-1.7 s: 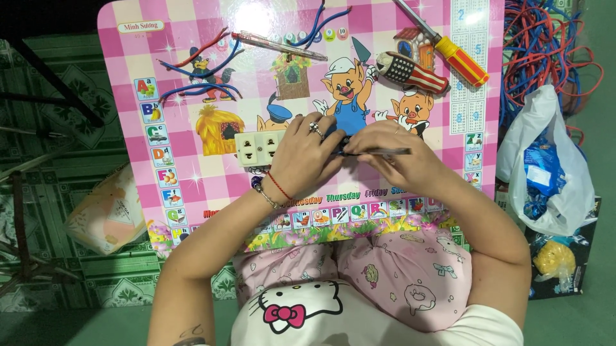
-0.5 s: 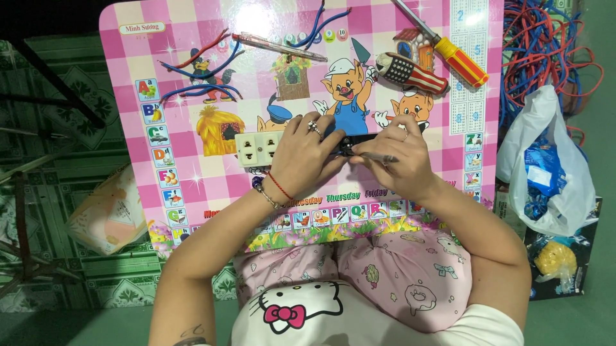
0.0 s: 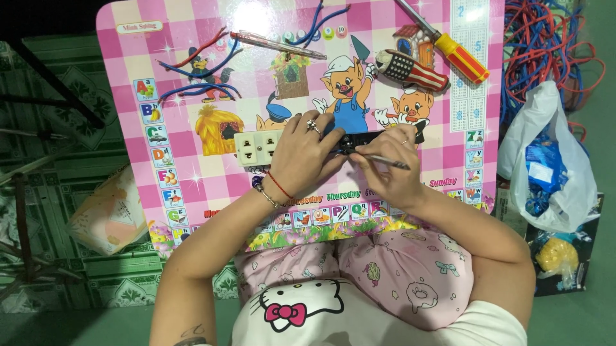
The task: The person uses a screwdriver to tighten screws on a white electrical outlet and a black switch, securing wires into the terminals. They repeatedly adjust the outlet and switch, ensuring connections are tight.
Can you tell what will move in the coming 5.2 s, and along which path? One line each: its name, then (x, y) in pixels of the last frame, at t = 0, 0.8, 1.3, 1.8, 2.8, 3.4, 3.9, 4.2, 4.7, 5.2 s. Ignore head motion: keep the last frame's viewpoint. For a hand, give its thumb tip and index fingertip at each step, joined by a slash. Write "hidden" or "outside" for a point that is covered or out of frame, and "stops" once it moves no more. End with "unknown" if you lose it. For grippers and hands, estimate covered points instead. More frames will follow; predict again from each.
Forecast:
black switch: (359, 141) (353, 143) (356, 146) (356, 145) (372, 142) hidden hidden hidden hidden hidden
thin metal screwdriver: (379, 159) (392, 140) (401, 121) (400, 120) (372, 133) (370, 138) (367, 142) (377, 146) (383, 143) (368, 145)
left hand: (345, 156)/(341, 132) (337, 153)/(334, 143) (335, 154)/(332, 141) (336, 157)/(329, 143) (366, 135)/(380, 86) (390, 142)/(384, 131) (383, 151)/(387, 136) (391, 158)/(421, 136) (385, 152)/(405, 139) (383, 154)/(381, 145)
right hand: (350, 152)/(358, 152) (361, 146)/(365, 152) (379, 128)/(375, 134) (377, 128)/(376, 134) (353, 136)/(354, 136) (356, 144)/(354, 132) (361, 147)/(360, 134) (359, 147)/(357, 133) (359, 150)/(357, 134) (353, 146)/(357, 136)

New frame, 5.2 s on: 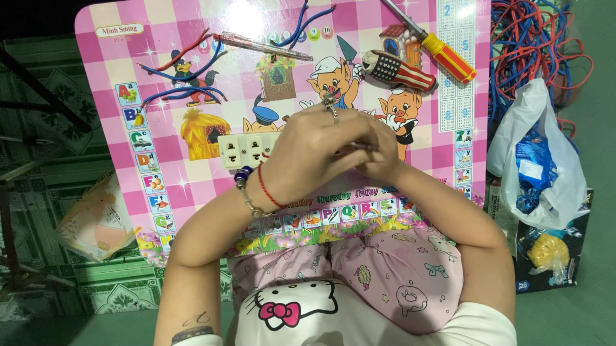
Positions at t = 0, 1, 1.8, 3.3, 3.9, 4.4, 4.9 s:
thin metal screwdriver: (354, 145) (379, 149) (376, 145) (371, 138) (362, 142) (371, 154) (371, 145)
left hand: (367, 155)/(364, 146) (367, 158)/(384, 145) (377, 153)/(383, 133) (366, 148)/(385, 129) (362, 146)/(365, 129) (365, 157)/(371, 146) (362, 144)/(373, 136)
right hand: (342, 146)/(345, 136) (343, 149)/(345, 140) (339, 159)/(346, 150) (340, 141)/(343, 136) (339, 151)/(343, 138) (346, 167)/(346, 147) (348, 146)/(351, 135)

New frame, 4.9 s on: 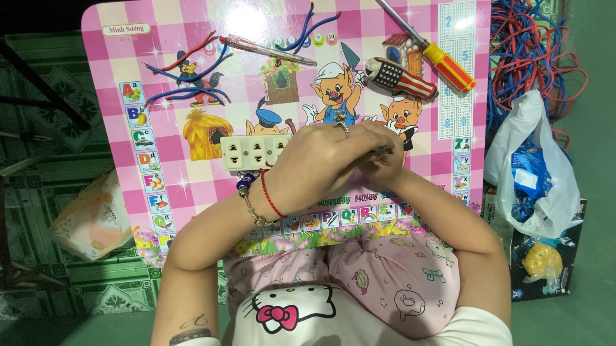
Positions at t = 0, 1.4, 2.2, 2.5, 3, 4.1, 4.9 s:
thin metal screwdriver: (375, 151) (375, 142) (363, 135) (361, 136) (366, 135) (369, 145) (394, 138)
left hand: (368, 149)/(379, 142) (366, 146)/(380, 135) (351, 129)/(363, 120) (358, 138)/(364, 119) (364, 141)/(368, 125) (371, 148)/(370, 127) (329, 162)/(324, 152)
right hand: (351, 151)/(354, 140) (349, 152)/(346, 146) (358, 134)/(350, 136) (345, 145)/(348, 144) (351, 139)/(357, 149) (341, 154)/(353, 153) (363, 150)/(362, 147)

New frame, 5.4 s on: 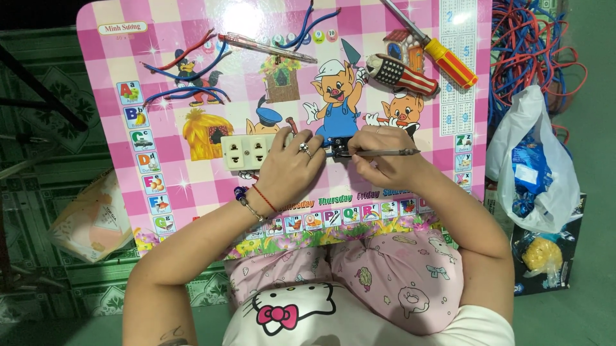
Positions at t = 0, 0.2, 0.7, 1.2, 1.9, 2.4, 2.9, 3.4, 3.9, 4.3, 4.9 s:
white electrical outlet with wires: (253, 152) (254, 151) (254, 151) (255, 151) (255, 151) (254, 151) (255, 151) (255, 151) (255, 151) (265, 148) (303, 157)
black switch: (343, 147) (342, 147) (341, 146) (342, 146) (346, 146) (347, 145) (350, 144) (352, 145) (363, 140) (370, 138) (384, 124)
thin metal screwdriver: (379, 153) (375, 153) (371, 153) (367, 149) (375, 149) (367, 153) (382, 159) (377, 157) (394, 151) (419, 137) (361, 152)
left hand: (323, 152)/(320, 151) (324, 152)/(322, 150) (326, 153)/(325, 149) (327, 154)/(325, 151) (325, 151)/(325, 149) (326, 151)/(324, 149) (328, 151)/(325, 148) (328, 152)/(325, 149) (327, 152)/(320, 152) (271, 170)/(273, 118) (300, 175)/(306, 138)
right hand: (351, 155)/(353, 154) (349, 153)/(351, 152) (345, 151)/(349, 145) (347, 148)/(348, 139) (358, 152)/(358, 143) (364, 156)/(359, 147) (364, 152)/(362, 143) (372, 156)/(362, 153) (370, 138)/(377, 148) (393, 134)/(399, 126) (340, 153)/(345, 154)

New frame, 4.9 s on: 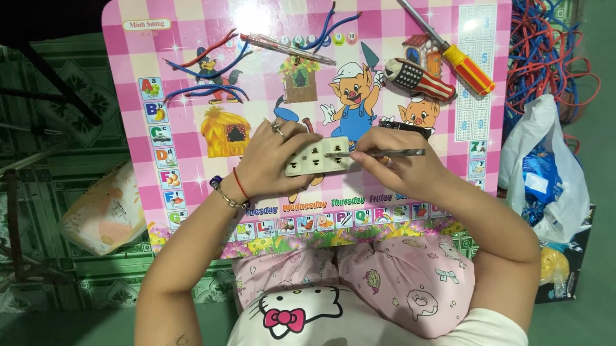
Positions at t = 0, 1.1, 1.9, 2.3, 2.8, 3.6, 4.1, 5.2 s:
black switch: (404, 128) (404, 128) (404, 128) (404, 128) (404, 128) (404, 128) (404, 128) (380, 133)
thin metal screwdriver: (377, 153) (363, 148) (363, 163) (359, 156) (358, 153) (363, 163) (364, 161) (406, 129)
right hand: (356, 152)/(361, 154) (345, 151)/(348, 146) (343, 163)/(350, 160) (343, 155)/(351, 155) (347, 153)/(350, 152) (349, 159)/(354, 158) (349, 155)/(353, 153) (375, 114)/(366, 116)

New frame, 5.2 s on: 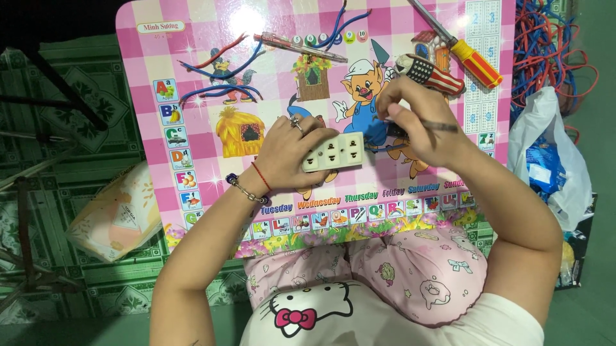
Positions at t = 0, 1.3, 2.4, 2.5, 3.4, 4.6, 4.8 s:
thin metal screwdriver: (422, 123) (436, 92) (409, 105) (405, 104) (361, 154) (368, 161) (368, 160)
left hand: (329, 170)/(337, 134) (328, 169)/(334, 131) (338, 158)/(328, 127) (339, 161)/(329, 124) (319, 168)/(330, 137) (338, 174)/(340, 136) (338, 175)/(339, 137)
right hand: (391, 108)/(380, 111) (438, 62)/(413, 81) (432, 65)/(387, 103) (421, 67)/(388, 106) (342, 157)/(345, 154) (355, 157)/(373, 166) (360, 160)/(369, 164)

